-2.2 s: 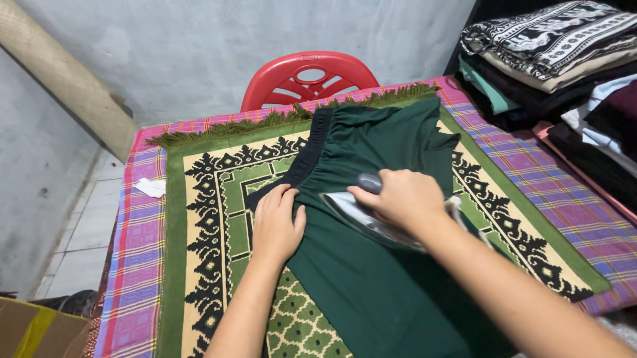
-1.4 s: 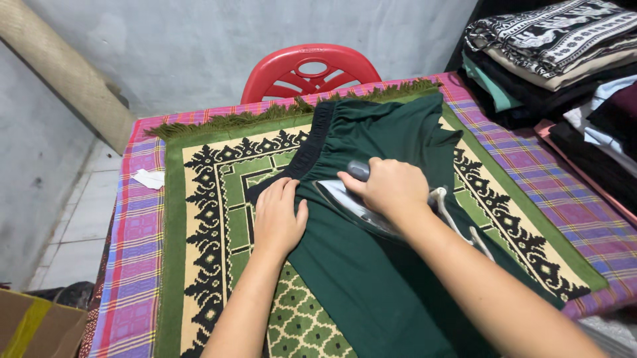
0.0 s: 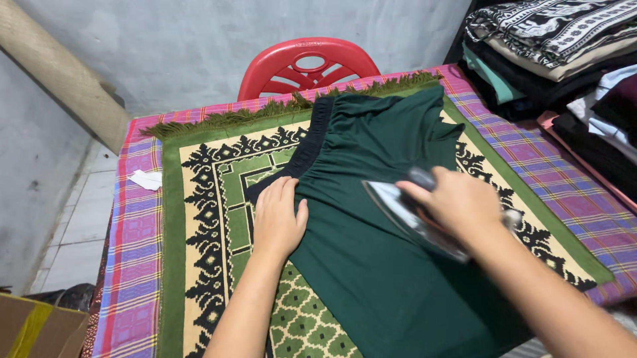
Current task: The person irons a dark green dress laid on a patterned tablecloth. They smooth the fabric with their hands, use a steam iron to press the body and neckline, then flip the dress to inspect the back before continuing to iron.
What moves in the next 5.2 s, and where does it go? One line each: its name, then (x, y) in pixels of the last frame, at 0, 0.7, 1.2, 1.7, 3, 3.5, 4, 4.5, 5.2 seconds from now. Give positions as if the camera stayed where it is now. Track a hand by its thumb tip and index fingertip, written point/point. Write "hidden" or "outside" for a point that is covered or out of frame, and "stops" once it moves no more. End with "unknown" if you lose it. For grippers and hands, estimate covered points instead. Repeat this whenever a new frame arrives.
steam iron with gray handle: (418, 213) (421, 206) (462, 249) (432, 268) (346, 214) (396, 255) (348, 221) (385, 261) (329, 226)
dark green garment with black waistband: (383, 227) (383, 225) (387, 218) (388, 213) (383, 255) (388, 206) (386, 262) (388, 205) (403, 202)
left hand: (304, 201)/(294, 179) (306, 202)/(296, 179) (305, 202)/(296, 181) (306, 200)/(295, 181) (289, 201)/(286, 176) (292, 201)/(287, 176) (283, 204)/(287, 174) (274, 201)/(276, 179) (263, 191)/(238, 180)
right hand: (401, 189)/(439, 191) (404, 179)/(442, 183) (450, 225)/(487, 226) (417, 248)/(456, 249) (322, 190)/(361, 190) (376, 235)/(418, 235) (324, 198)/(363, 196) (363, 241)/(405, 237) (302, 203)/(343, 201)

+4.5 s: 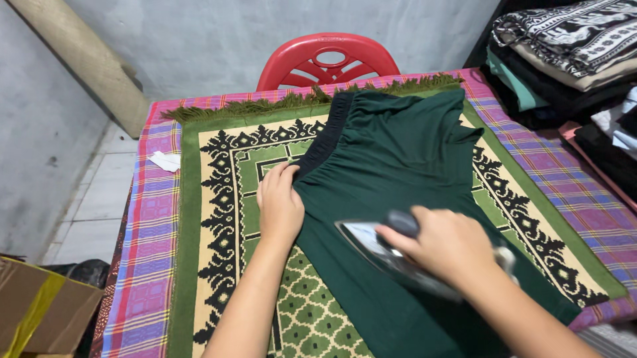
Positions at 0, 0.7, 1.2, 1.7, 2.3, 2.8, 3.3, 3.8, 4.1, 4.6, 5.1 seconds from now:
steam iron with gray handle: (400, 254) (347, 216) (426, 295) (348, 246) (378, 273) (336, 230) (373, 282) (326, 244) (335, 253) (403, 312) (329, 222)
dark green garment with black waistband: (403, 201) (419, 198) (399, 209) (414, 203) (400, 209) (419, 207) (401, 209) (410, 206) (405, 206) (393, 209) (415, 202)
left hand: (291, 189)/(295, 168) (281, 179)/(258, 166) (278, 182)/(266, 172) stops
right hand: (380, 232)/(420, 232) (322, 192)/(361, 194) (407, 277)/(444, 270) (328, 224)/(368, 223) (359, 258)/(403, 255) (315, 204)/(356, 208) (354, 270)/(394, 262) (304, 225)/(347, 223) (317, 241)/(358, 235) (386, 303)/(426, 292) (307, 201)/(348, 199)

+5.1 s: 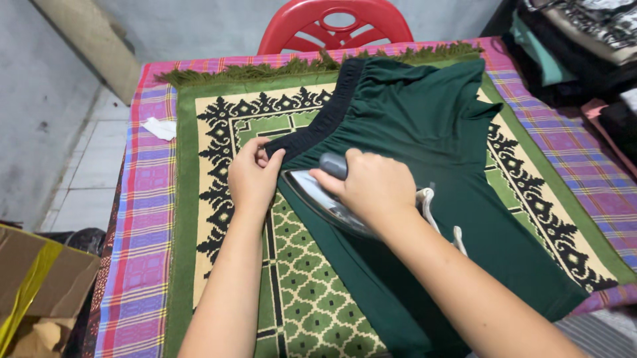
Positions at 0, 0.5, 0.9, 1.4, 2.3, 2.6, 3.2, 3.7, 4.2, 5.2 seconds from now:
steam iron with gray handle: (334, 197) (415, 262) (382, 203) (412, 233) (397, 198) (431, 215) (395, 177) (442, 200) (399, 170) (441, 177)
dark green garment with black waistband: (424, 179) (408, 183) (403, 154) (404, 183) (404, 149) (401, 169) (387, 212) (385, 194) (388, 209) (399, 194)
left hand: (282, 154)/(268, 145) (283, 153)/(270, 146) (282, 154)/(269, 146) (282, 155)/(268, 148) (282, 156)/(269, 148) (284, 157)/(270, 148) (282, 155)/(269, 148) (282, 156)/(269, 150) (282, 156)/(269, 148) (356, 192)/(339, 157)
right hand: (313, 174)/(355, 173) (399, 244)/(444, 240) (367, 176)/(408, 180) (400, 219)/(442, 220) (385, 173)/(425, 178) (421, 194)/(451, 188) (378, 148)/(418, 154) (431, 166)/(470, 182) (380, 139)/(418, 145) (427, 141)/(465, 153)

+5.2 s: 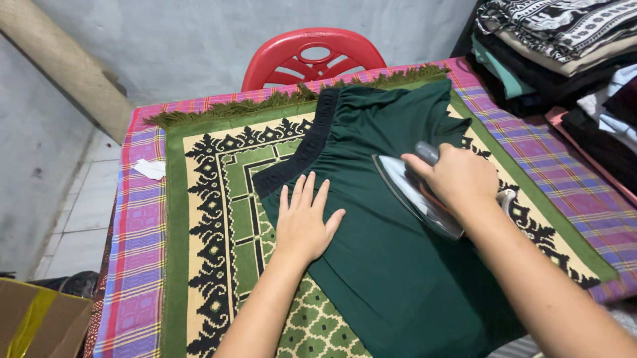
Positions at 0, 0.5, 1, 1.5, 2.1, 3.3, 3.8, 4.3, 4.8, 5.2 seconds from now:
steam iron with gray handle: (420, 193) (480, 256) (440, 206) (471, 279) (423, 267) (578, 199) stops
dark green garment with black waistband: (384, 217) (384, 217) (384, 217) (384, 217) (384, 217) (384, 217) (393, 205) (369, 185) (367, 187) (371, 192)
right hand: (405, 159)/(442, 167) (471, 230)/(515, 236) (425, 175)/(462, 183) (461, 261)/(500, 264) (389, 268)/(425, 250) (451, 192)/(478, 194) (467, 182)/(476, 191) (451, 129)/(451, 135) (448, 193)/(464, 198) (470, 192)/(483, 181)

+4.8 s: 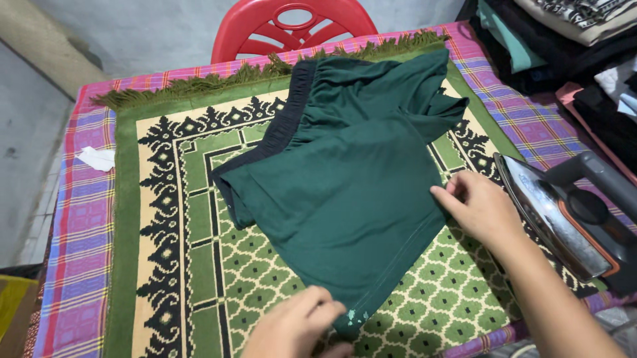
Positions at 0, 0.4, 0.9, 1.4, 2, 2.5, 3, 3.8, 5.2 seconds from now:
steam iron with gray handle: (571, 213) (571, 213) (570, 230) (450, 257) (324, 308) outside outside outside outside
left hand: (343, 344)/(338, 309) (354, 343)/(342, 335) (277, 232)/(267, 211) (254, 216)/(237, 193) (247, 216)/(231, 192) (253, 220)/(236, 194) (255, 226)/(238, 204) (353, 349)/(346, 343) (344, 330)/(335, 297)
right hand: (437, 191)/(457, 196) (463, 191)/(479, 177) (579, 165)/(595, 182) (440, 203)/(474, 187) (378, 252)/(400, 229) (350, 256)/(383, 238) (346, 238)/(388, 231) (347, 235)/(384, 223) (455, 286)/(481, 261)

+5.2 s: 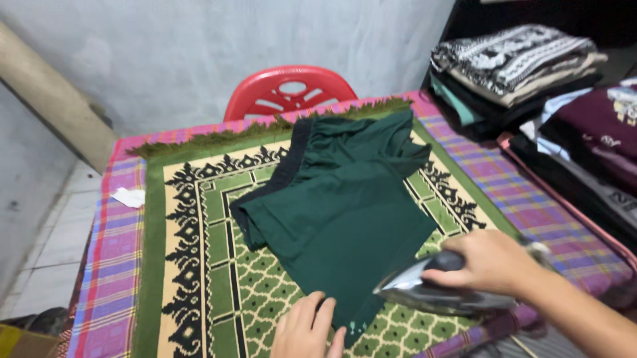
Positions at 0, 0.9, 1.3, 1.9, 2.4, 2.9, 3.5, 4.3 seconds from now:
steam iron with gray handle: (453, 286) (552, 240) (554, 247) (531, 238) stops
dark green garment with black waistband: (338, 209) (339, 207) (341, 208) (396, 236) (413, 260) (506, 285) (349, 182) (314, 259)
left hand: (339, 332)/(330, 302) (255, 253)/(228, 233) (262, 209)/(261, 208) (412, 353)/(403, 352) (366, 338)/(359, 331) (375, 301)/(411, 310) (188, 209)/(192, 196) (197, 352)/(188, 336)
right hand: (427, 278)/(447, 259) (492, 249)/(526, 251) (482, 258)/(515, 261) (414, 274)/(447, 235) (474, 235)/(455, 230) (532, 277)/(502, 252) (427, 71)/(410, 50) (455, 264)/(454, 252)

